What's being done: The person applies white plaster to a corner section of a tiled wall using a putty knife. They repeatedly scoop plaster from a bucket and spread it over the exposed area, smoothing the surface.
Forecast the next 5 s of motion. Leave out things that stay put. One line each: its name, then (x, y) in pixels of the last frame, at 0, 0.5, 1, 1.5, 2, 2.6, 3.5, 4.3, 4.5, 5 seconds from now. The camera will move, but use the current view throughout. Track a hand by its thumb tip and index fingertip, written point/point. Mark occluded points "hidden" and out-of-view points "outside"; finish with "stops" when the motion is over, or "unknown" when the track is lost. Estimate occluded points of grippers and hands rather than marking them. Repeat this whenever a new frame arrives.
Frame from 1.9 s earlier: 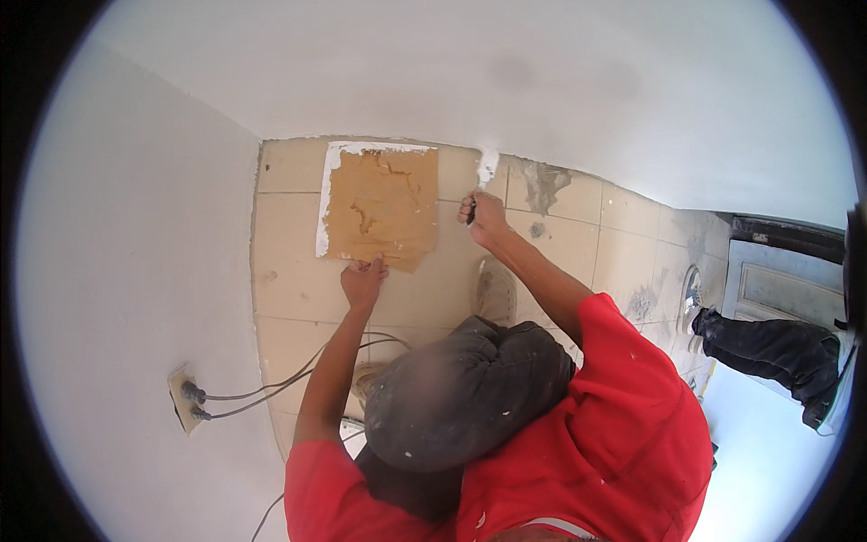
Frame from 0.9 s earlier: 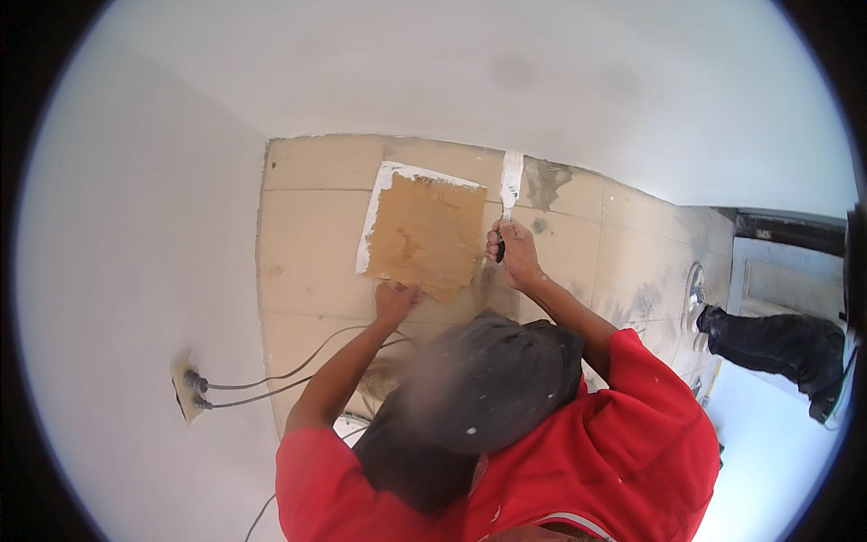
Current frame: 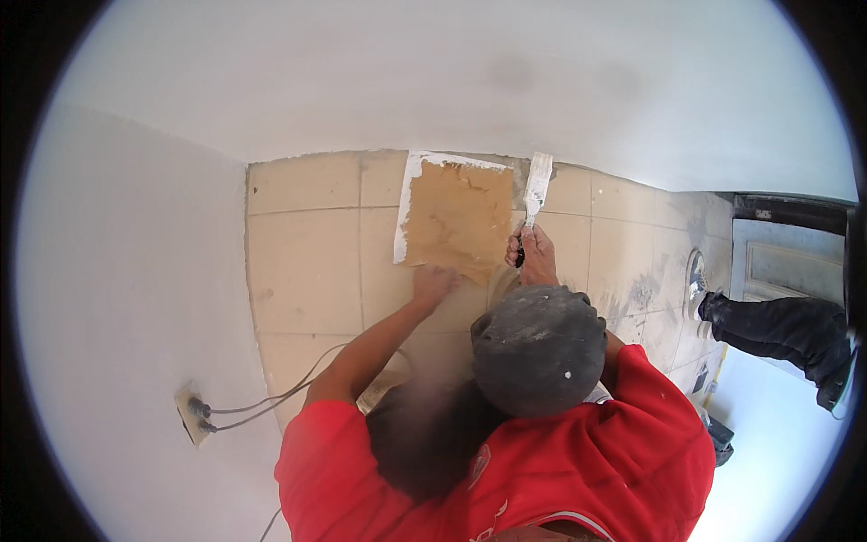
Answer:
putty knife: (532, 210) (524, 208) (450, 212) (450, 206) (495, 207) (521, 246) (511, 230) stops
black power cords: (264, 404) (264, 404) (264, 404) (276, 419) (404, 411) stops
left hand: (455, 267)/(454, 277) (450, 294)/(441, 298) (397, 348)/(379, 338) (320, 386)/(318, 385) (296, 331)/(292, 328) (350, 274)/(351, 269) (356, 257)/(347, 249) (392, 237)/(379, 239) (389, 236)/(378, 238) (380, 234)/(369, 234)
right hand: (523, 229)/(517, 234) (516, 230)/(509, 236) (464, 234)/(463, 239) (460, 232)/(457, 238) (502, 223)/(505, 224) (513, 267)/(515, 266) (502, 251)/(510, 255) (494, 244)/(498, 250) stops

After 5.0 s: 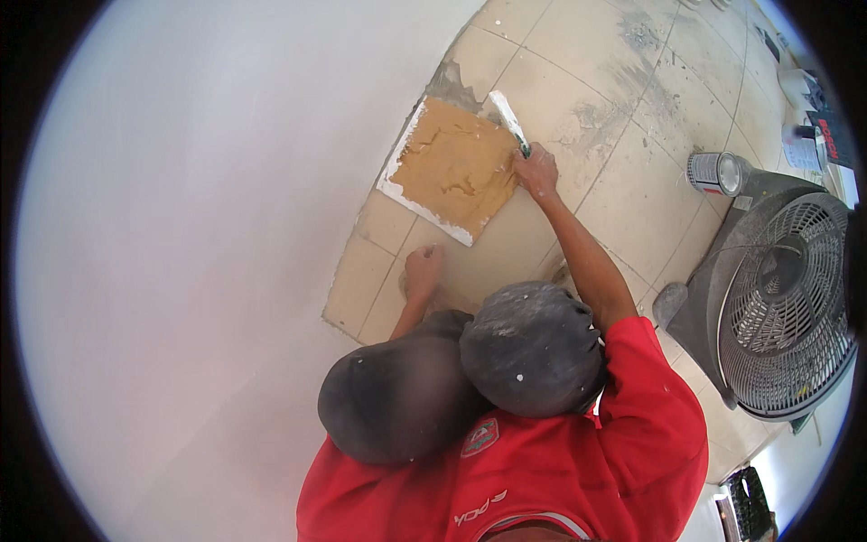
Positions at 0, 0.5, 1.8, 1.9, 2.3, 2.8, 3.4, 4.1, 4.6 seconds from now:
putty knife: (513, 127) (518, 141) (596, 426) (600, 428) (590, 437) (587, 436) (593, 429) (584, 419) (636, 321)
left hand: (438, 246)/(435, 252) (432, 256)/(428, 252) (414, 225)/(409, 223) (413, 224)/(408, 222) (412, 223)/(407, 222) (411, 224)/(406, 224) (409, 224)/(403, 225) (411, 224)/(406, 226) (422, 271)/(417, 274)
right hand: (514, 150)/(526, 155) (531, 165)/(538, 161) (598, 440)/(601, 438) (601, 442)/(603, 441) (590, 452)/(592, 455) (590, 452)/(581, 456) (595, 439)/(592, 444) (590, 434)/(586, 435) (631, 342)/(624, 349)

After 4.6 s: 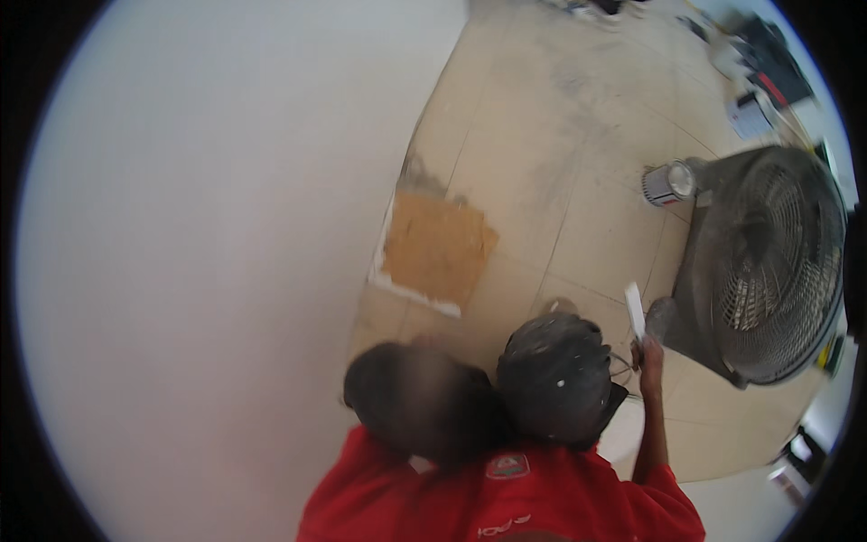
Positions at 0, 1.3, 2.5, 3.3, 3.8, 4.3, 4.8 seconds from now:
putty knife: (638, 322) (421, 219) (411, 218) (425, 214) (414, 219) (417, 214) (413, 209)
left hand: (427, 330)/(422, 334) (439, 339)/(438, 341) (438, 339)/(437, 340) (445, 277)/(419, 258) stops
right hand: (639, 343)/(635, 352) (441, 227)/(446, 222) (430, 226)/(434, 221) (444, 225)/(449, 219) (432, 228)/(438, 222) (434, 229)/(441, 221) (429, 222)/(435, 216)

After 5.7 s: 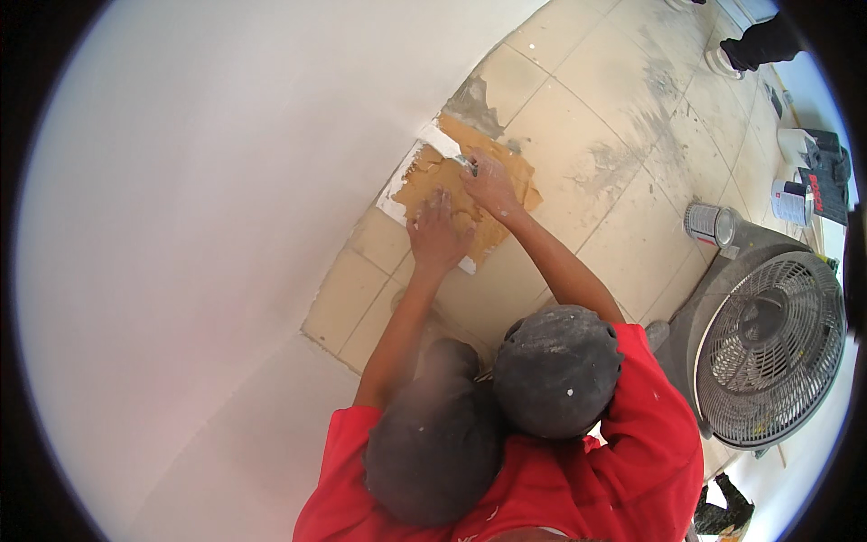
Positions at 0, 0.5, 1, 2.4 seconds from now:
right hand: (465, 168)/(470, 161) (457, 177)/(463, 171) (463, 174)/(469, 169) (483, 182)/(490, 177)

